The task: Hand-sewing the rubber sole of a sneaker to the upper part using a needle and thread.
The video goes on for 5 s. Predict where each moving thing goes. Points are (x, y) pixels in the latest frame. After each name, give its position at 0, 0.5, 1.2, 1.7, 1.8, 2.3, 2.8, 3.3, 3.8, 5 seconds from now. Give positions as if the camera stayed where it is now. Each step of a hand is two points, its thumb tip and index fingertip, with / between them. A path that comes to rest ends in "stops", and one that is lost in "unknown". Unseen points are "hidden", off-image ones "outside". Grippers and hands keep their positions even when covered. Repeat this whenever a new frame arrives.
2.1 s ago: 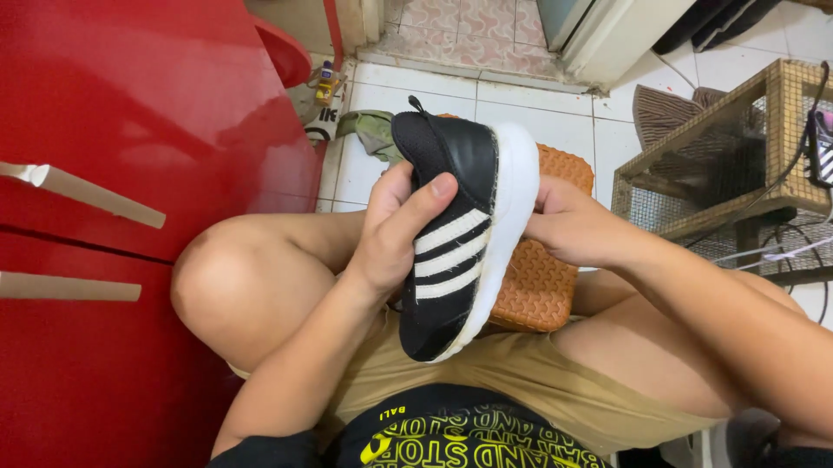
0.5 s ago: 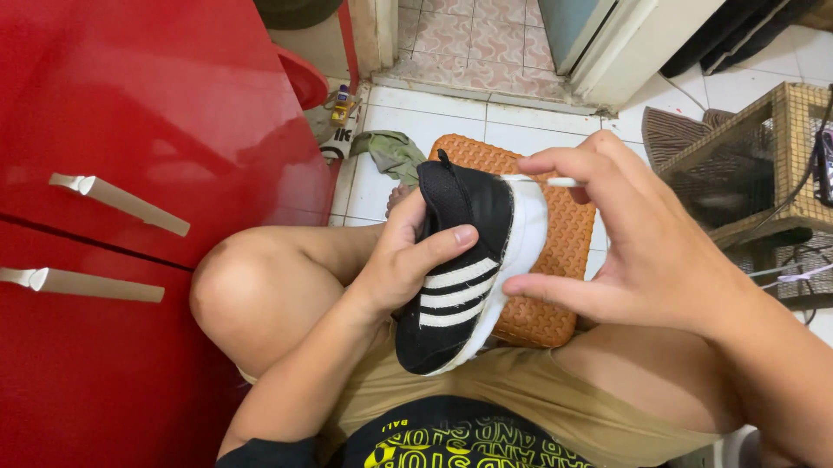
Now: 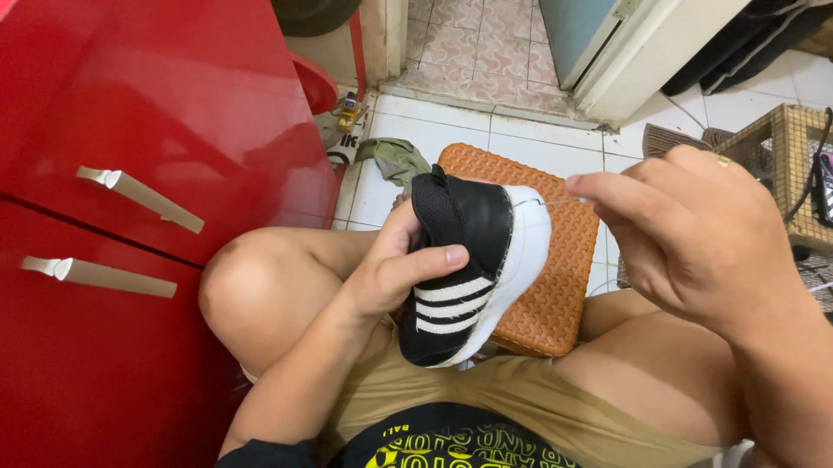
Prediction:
black sneaker with white stripes and sole: (474, 264) (472, 276) (478, 277) stops
thin metal hooked needle tool: (588, 199) (645, 242) (636, 237) (632, 235) (633, 233) (628, 240) (632, 232) (632, 233) stops
left hand: (460, 251)/(474, 214) (469, 297)/(492, 220) (475, 300)/(497, 222) stops
right hand: (623, 193)/(584, 181) (596, 250)/(582, 251) (575, 251)/(586, 252) (576, 249)/(577, 250) (581, 247)/(580, 251) (569, 256)/(569, 259) (572, 245)/(577, 248) (574, 249)/(575, 251) stops

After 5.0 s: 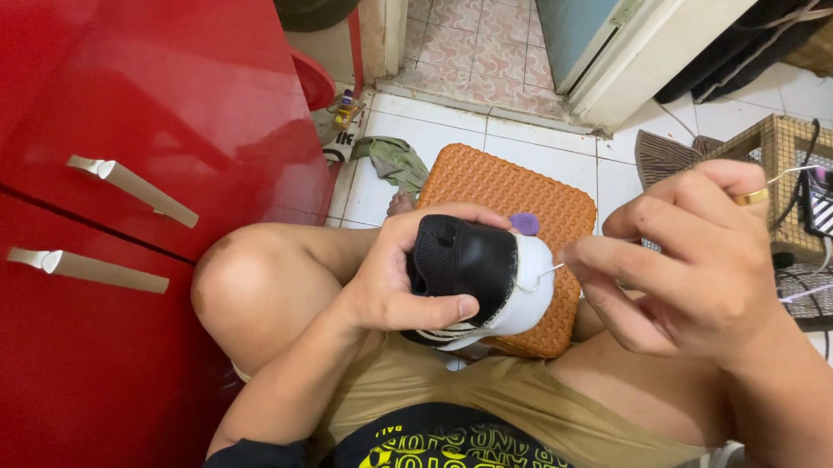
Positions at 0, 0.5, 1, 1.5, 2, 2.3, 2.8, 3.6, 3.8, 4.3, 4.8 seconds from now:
right hand: (576, 252)/(576, 255) (584, 242)/(581, 248) (586, 251)/(573, 256) (580, 263)/(565, 265) (589, 251)/(579, 261) (585, 247)/(580, 254) (588, 252)/(572, 264) (582, 261)/(576, 263) (590, 266)/(582, 267) (588, 266)/(578, 267) (576, 268)/(572, 268)

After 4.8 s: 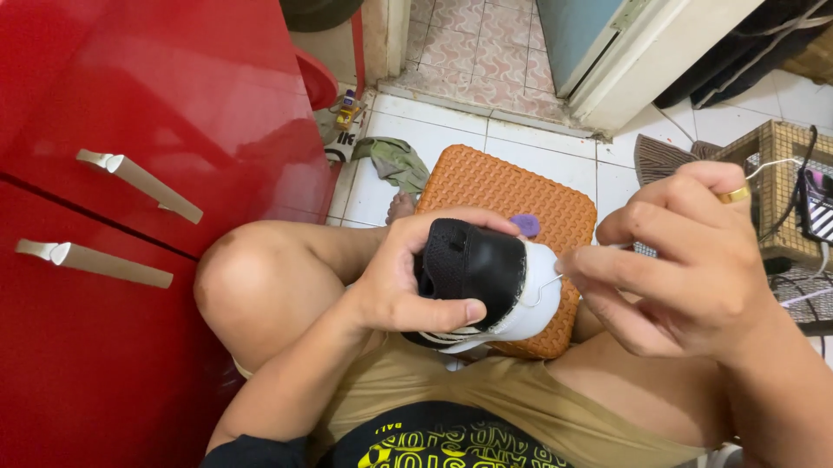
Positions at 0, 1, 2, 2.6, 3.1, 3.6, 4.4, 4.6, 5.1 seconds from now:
left hand: (482, 310)/(509, 234) (485, 288)/(503, 222) (482, 276)/(500, 218) stops
right hand: (577, 266)/(574, 266) (576, 267)/(569, 263) (570, 265)/(563, 261) (585, 246)/(573, 246) (576, 256)/(575, 253) (570, 256)/(571, 256) (580, 233)/(577, 239) (567, 248)/(576, 250) (580, 241)/(584, 247)

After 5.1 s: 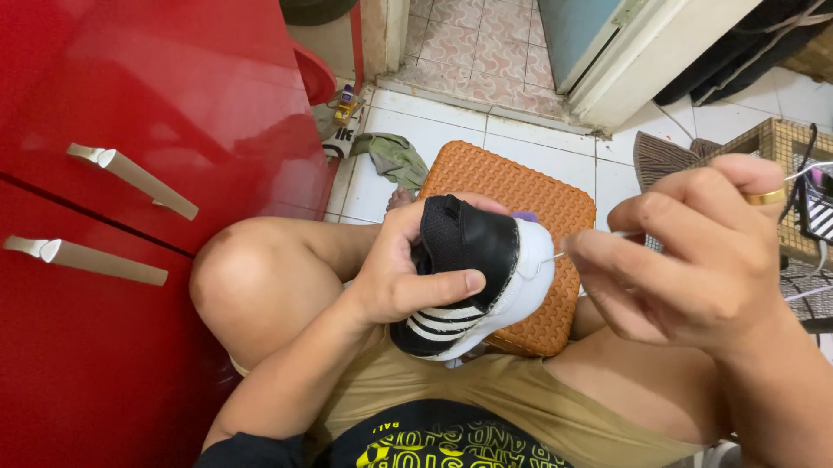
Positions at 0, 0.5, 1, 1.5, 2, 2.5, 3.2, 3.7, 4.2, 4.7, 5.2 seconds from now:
right hand: (581, 239)/(584, 245) (584, 232)/(586, 244) (585, 234)/(584, 243) (580, 246)/(583, 249) (583, 246)/(586, 252) (570, 266)/(568, 264) (572, 257)/(572, 262) (570, 260)/(571, 260) (581, 251)/(583, 250) (574, 241)/(578, 248) (561, 256)/(568, 257)

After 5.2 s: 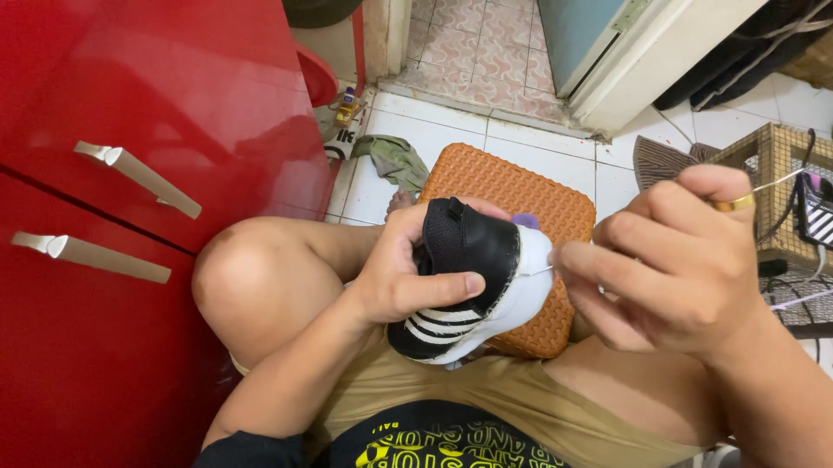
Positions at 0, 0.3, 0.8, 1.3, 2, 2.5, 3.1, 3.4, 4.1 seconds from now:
right hand: (561, 255)/(567, 257) (561, 253)/(572, 251) (571, 244)/(578, 249) (563, 252)/(569, 258) (573, 253)/(581, 252) (575, 244)/(584, 251) (574, 255)/(579, 260) (576, 247)/(581, 249) (575, 244)/(585, 246)

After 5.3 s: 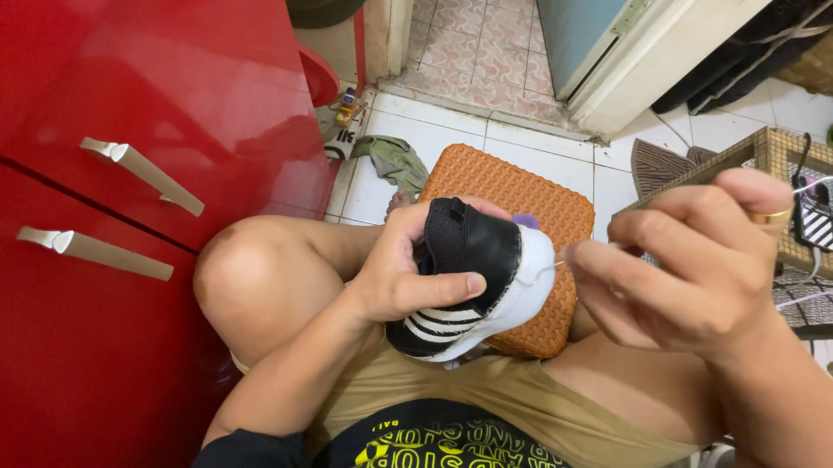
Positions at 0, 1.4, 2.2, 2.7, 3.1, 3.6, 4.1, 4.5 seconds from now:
right hand: (579, 255)/(581, 253) (582, 242)/(581, 247) (586, 246)/(574, 253) (573, 260)/(576, 260) (583, 245)/(581, 245) (581, 245)/(583, 244) (583, 241)/(583, 242) (563, 262)/(572, 260)

